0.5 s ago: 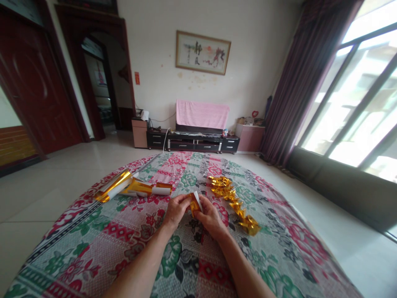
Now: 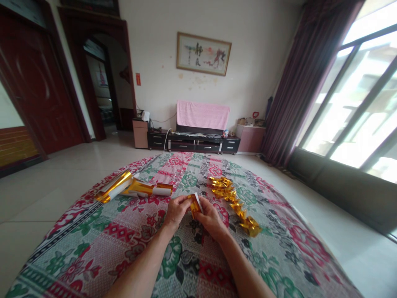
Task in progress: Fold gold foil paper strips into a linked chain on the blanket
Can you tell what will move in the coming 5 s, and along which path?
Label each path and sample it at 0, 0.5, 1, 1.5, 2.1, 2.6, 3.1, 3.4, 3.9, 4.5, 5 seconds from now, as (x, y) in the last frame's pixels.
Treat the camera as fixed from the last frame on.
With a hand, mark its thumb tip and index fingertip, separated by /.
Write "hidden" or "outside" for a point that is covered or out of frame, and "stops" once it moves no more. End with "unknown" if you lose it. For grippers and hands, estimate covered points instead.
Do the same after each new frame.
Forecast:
left hand: (193, 199)/(193, 202) (191, 197)/(192, 202) (191, 197)/(192, 204) (192, 196)/(194, 201) (188, 196)/(190, 200) (187, 195)/(189, 195) (191, 196)/(193, 199) (190, 197)/(193, 199) (192, 197)/(191, 193) stops

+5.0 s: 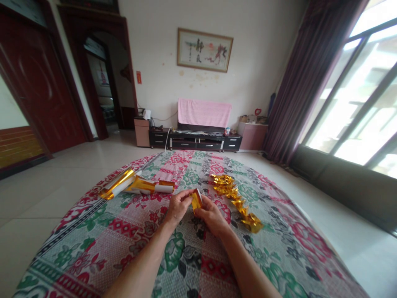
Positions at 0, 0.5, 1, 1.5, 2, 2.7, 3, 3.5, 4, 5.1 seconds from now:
left hand: (192, 197)/(195, 190) (192, 197)/(194, 191) (190, 196)/(193, 192) (193, 200)/(195, 190) (194, 200)/(198, 193) (195, 202)/(199, 195) (195, 201)/(199, 196) (196, 201)/(199, 197) (197, 202)/(201, 198) (193, 196)/(194, 194)
right hand: (196, 211)/(193, 196) (193, 210)/(193, 196) (194, 211)/(192, 196) (194, 210)/(193, 197) (195, 208)/(194, 197) (195, 206)/(195, 195) (196, 205)/(195, 196) (197, 205)/(196, 196) (198, 203)/(198, 196) (195, 209)/(192, 197)

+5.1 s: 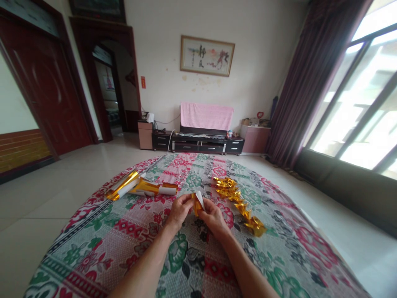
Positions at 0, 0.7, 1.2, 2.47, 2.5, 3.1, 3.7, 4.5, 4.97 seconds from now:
left hand: (196, 199)/(197, 197) (195, 200)/(197, 195) (196, 201)/(196, 194) (197, 203)/(201, 192) (198, 203)/(202, 192) (199, 198)/(205, 190) (199, 193)/(204, 186) (198, 200)/(200, 201) (198, 202)/(199, 205)
right hand: (198, 211)/(195, 199) (200, 208)/(196, 199) (198, 210)/(198, 200) (205, 211)/(204, 197) (205, 211)/(202, 198) (204, 211)/(201, 198) (202, 202)/(199, 194) stops

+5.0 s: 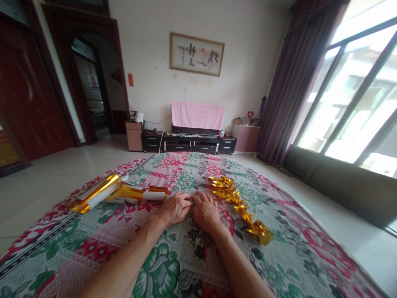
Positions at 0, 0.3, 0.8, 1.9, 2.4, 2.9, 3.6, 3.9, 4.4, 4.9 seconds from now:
left hand: (191, 207)/(193, 210) (188, 209)/(193, 212) (187, 211)/(193, 213) (187, 210)/(195, 211) (187, 210)/(195, 211) (186, 210)/(196, 212) (176, 194)/(182, 192) (187, 202)/(195, 201) (187, 205)/(194, 206) (187, 206)/(195, 206)
right hand: (197, 207)/(191, 198) (196, 206)/(191, 198) (194, 207)/(191, 198) (203, 204)/(200, 197) (202, 204)/(201, 190) (198, 203)/(192, 196) (198, 206)/(191, 198) (197, 206)/(191, 198) (198, 204)/(193, 205) (197, 205)/(192, 206)

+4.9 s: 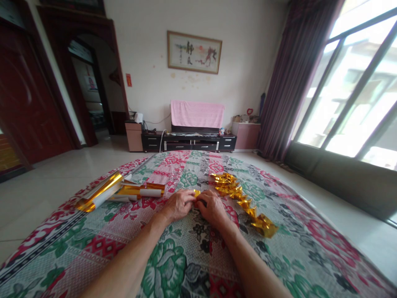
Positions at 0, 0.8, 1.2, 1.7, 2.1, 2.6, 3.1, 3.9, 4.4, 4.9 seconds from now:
left hand: (191, 202)/(199, 203) (183, 205)/(196, 201) (181, 203)/(193, 202) (185, 205)/(194, 199) (189, 203)/(195, 199) (182, 201)/(193, 201) (190, 205)/(196, 206) (188, 202)/(195, 203) stops

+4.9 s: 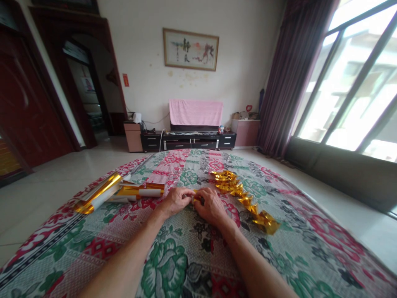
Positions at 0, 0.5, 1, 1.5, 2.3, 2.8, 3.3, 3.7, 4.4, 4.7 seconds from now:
left hand: (189, 198)/(197, 195) (191, 198)/(200, 195) (190, 198)/(195, 198) (192, 200)/(194, 203) stops

